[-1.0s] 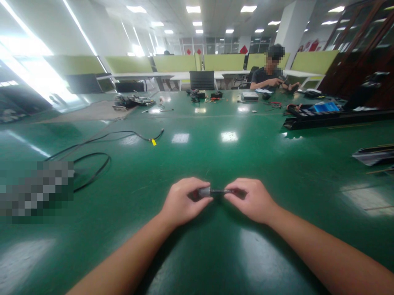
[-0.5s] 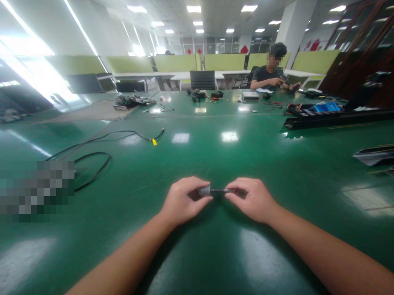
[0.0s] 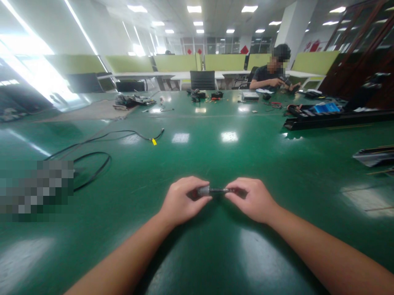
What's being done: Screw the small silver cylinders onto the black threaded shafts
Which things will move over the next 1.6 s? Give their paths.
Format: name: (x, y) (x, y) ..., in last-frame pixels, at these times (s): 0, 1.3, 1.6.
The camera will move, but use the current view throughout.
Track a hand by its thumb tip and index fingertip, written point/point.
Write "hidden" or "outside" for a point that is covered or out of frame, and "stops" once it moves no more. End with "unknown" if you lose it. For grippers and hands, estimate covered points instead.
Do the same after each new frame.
silver cylinder on black threaded shaft: (212, 191) (211, 188) (207, 185)

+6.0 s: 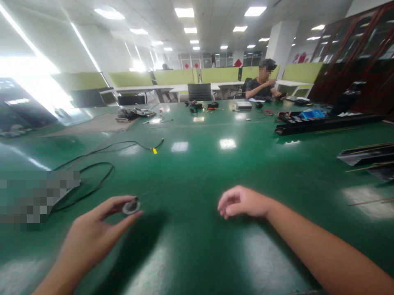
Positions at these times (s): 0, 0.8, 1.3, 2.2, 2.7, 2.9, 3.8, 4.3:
right hand: (225, 214)/(219, 210) (226, 205)/(215, 195) (219, 208)/(215, 201) (218, 206)/(216, 203) (218, 206)/(216, 203) (219, 205)/(217, 203) (220, 203)/(218, 200) (220, 202)/(219, 200)

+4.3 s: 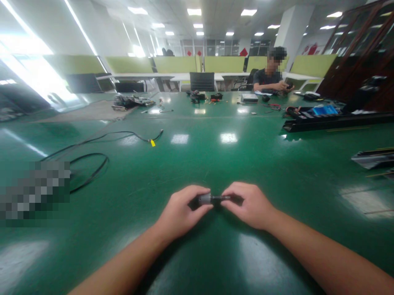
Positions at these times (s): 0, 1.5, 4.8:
right hand: (224, 204)/(222, 201) (227, 199)/(225, 197) (223, 241)/(210, 222)

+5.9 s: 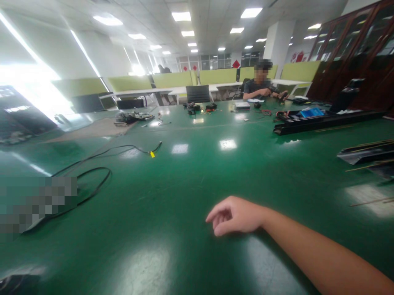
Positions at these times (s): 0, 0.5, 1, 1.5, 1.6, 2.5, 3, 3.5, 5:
silver cylinder on black threaded shaft: hidden hidden (122, 210) (211, 198) (210, 198) (212, 205) stops
right hand: (215, 239)/(205, 225) (215, 240)/(205, 225) (213, 233)/(206, 219) (222, 206)/(216, 192) (221, 208)/(215, 193) (218, 211)/(213, 206) (219, 211)/(215, 209) stops

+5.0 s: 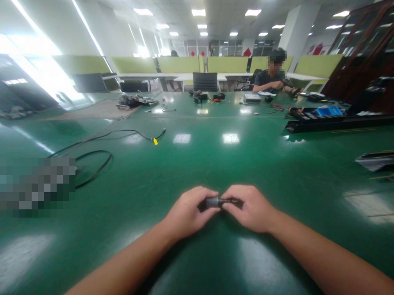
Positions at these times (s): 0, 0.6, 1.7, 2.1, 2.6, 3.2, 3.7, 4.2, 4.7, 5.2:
left hand: (217, 209)/(218, 198) (216, 208)/(216, 198) (216, 208)/(216, 198) (215, 208)/(216, 197) (215, 207)/(216, 197) (214, 207)/(216, 197) (213, 206)/(215, 196) (212, 205)/(214, 195) stops

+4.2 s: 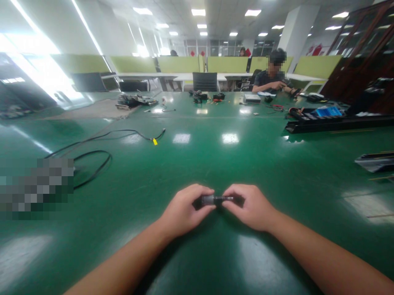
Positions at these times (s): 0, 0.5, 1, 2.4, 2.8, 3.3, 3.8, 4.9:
left hand: (212, 206)/(214, 195) (212, 205)/(213, 195) (211, 204)/(213, 195) (210, 203)/(211, 193) (209, 202)/(211, 192) (209, 201)/(210, 192) stops

